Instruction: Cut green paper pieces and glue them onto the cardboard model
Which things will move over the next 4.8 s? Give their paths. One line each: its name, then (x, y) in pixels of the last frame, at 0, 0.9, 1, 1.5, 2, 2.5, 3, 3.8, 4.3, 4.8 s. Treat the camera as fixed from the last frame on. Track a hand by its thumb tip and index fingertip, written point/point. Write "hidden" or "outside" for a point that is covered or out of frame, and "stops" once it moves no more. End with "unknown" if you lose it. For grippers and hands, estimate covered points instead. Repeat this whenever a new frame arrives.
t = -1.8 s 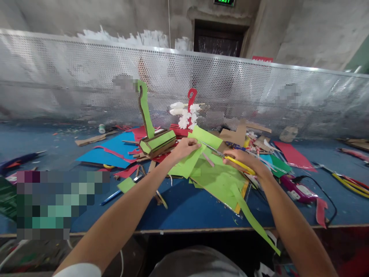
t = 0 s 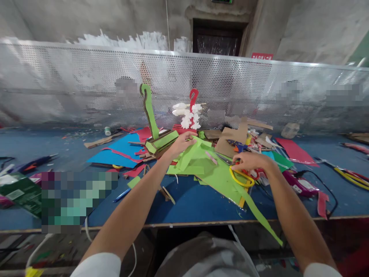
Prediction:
green paper strip: (201, 142) (191, 143) (191, 143) (191, 143) (191, 143) (187, 126) (211, 145) (218, 148) (220, 149) (216, 144)
green paper piece: (189, 162) (186, 171) (187, 170) (204, 153) (209, 151) (208, 152) (206, 160) stops
left hand: (197, 142)/(197, 137) (194, 177)/(192, 168) (194, 175)/(192, 166) (205, 145)/(202, 141) (179, 157)/(183, 146) (188, 131)/(185, 123) (210, 146)/(203, 147) (213, 160)/(213, 147) (207, 158)/(210, 145) (208, 148)/(203, 143)
right hand: (232, 170)/(234, 165) (217, 160)/(217, 162) (216, 161)/(216, 162) (203, 158)/(205, 160) (210, 153)/(211, 155) (209, 154)/(213, 158) (211, 150)/(213, 153) (217, 148)/(220, 145) (216, 147)/(218, 146) (221, 142)/(222, 139)

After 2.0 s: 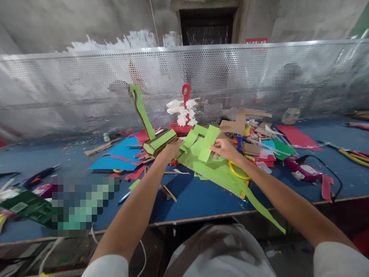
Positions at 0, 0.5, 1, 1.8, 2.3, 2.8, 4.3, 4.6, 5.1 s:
green paper strip: (189, 140) (182, 122) (208, 139) (216, 142) (217, 142) (213, 137) (209, 138) stops
green paper piece: (206, 145) (205, 147) (203, 155) stops
left hand: (179, 155)/(182, 144) (184, 127)/(180, 120) (207, 141)/(200, 142) (211, 154)/(210, 141) (206, 153)/(208, 139) (205, 142)/(201, 138) (204, 138)/(203, 134) (204, 138)/(203, 135) (205, 137)/(202, 130)
right hand: (208, 148)/(209, 149) (207, 149)/(212, 152) (208, 144)/(211, 147) (214, 141)/(217, 139) (213, 141)/(215, 139) (218, 135)/(218, 132) (216, 138)/(219, 134) stops

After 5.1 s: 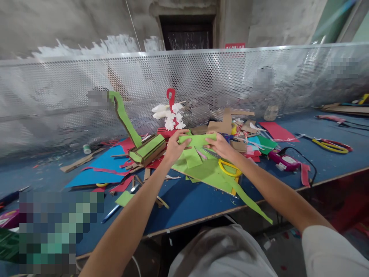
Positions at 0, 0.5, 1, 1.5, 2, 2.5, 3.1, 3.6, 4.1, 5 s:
yellow-handled scissors: (226, 165) (226, 165) (226, 165) (226, 165) (226, 165) (226, 163) (210, 145) stops
green paper strip: (197, 141) (197, 141) (194, 138) (187, 141) (182, 135) (171, 134) (166, 132) stops
left hand: (193, 140)/(190, 133) (193, 140)/(192, 137) (187, 135)/(184, 128) (198, 141)/(194, 142) (202, 143)/(198, 144) (190, 140)/(186, 141) (185, 136)/(182, 139) stops
right hand: (204, 140)/(209, 135) (203, 140)/(207, 137) (205, 140)/(206, 137) (200, 143)/(202, 141) (199, 141)/(201, 140) (224, 168)/(225, 157) (207, 152)/(207, 145) (204, 155)/(202, 149) (204, 151)/(203, 149) (205, 153)/(200, 148)

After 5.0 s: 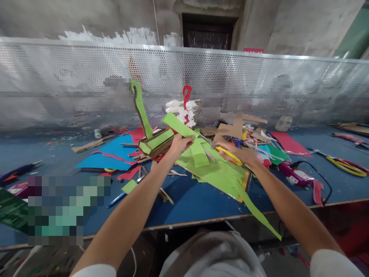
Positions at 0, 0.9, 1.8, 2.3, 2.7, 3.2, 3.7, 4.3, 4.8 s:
yellow-handled scissors: (220, 149) (222, 151) (220, 163) (227, 168) stops
green paper strip: (180, 126) (180, 127) (199, 140) (214, 161) (215, 155) (218, 140) (213, 139) stops
left hand: (196, 137)/(193, 137) (197, 138)/(194, 138) (206, 159)/(205, 157) (204, 181)/(198, 178) (203, 171)/(201, 170) (206, 145)/(203, 139) (200, 143)/(201, 135) stops
right hand: (215, 155)/(209, 149) (215, 153)/(213, 153) (213, 157)/(219, 160) (213, 150)/(210, 148) (215, 145)/(218, 144) (225, 132)/(226, 132) (221, 135)/(221, 133) stops

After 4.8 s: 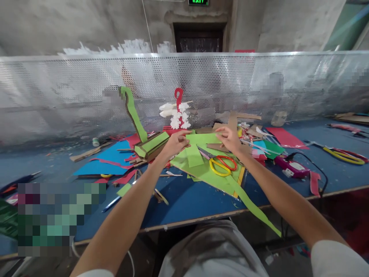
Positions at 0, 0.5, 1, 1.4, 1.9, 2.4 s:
green paper strip: (204, 138) (200, 152) (198, 161) stops
green-covered cardboard model: (151, 145) (151, 145) (151, 145) (153, 145) (167, 128) (200, 134)
left hand: (191, 142)/(192, 133) (194, 153)/(196, 149) (134, 123)/(127, 122) (149, 135)/(145, 137) (157, 120)/(161, 124) (187, 131)/(182, 139)
right hand: (215, 134)/(216, 132) (208, 149)/(208, 148) (207, 153)/(207, 153) (207, 154)/(207, 155) (203, 149)/(199, 138) (202, 141)/(203, 129)

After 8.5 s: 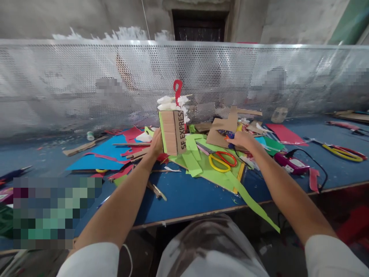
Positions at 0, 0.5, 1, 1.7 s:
blue hot glue gun: (231, 137) (223, 122) (216, 128) (214, 132)
right hand: (226, 140)/(235, 140) (222, 128)/(222, 126) (211, 133)/(205, 136) (206, 136)/(207, 139)

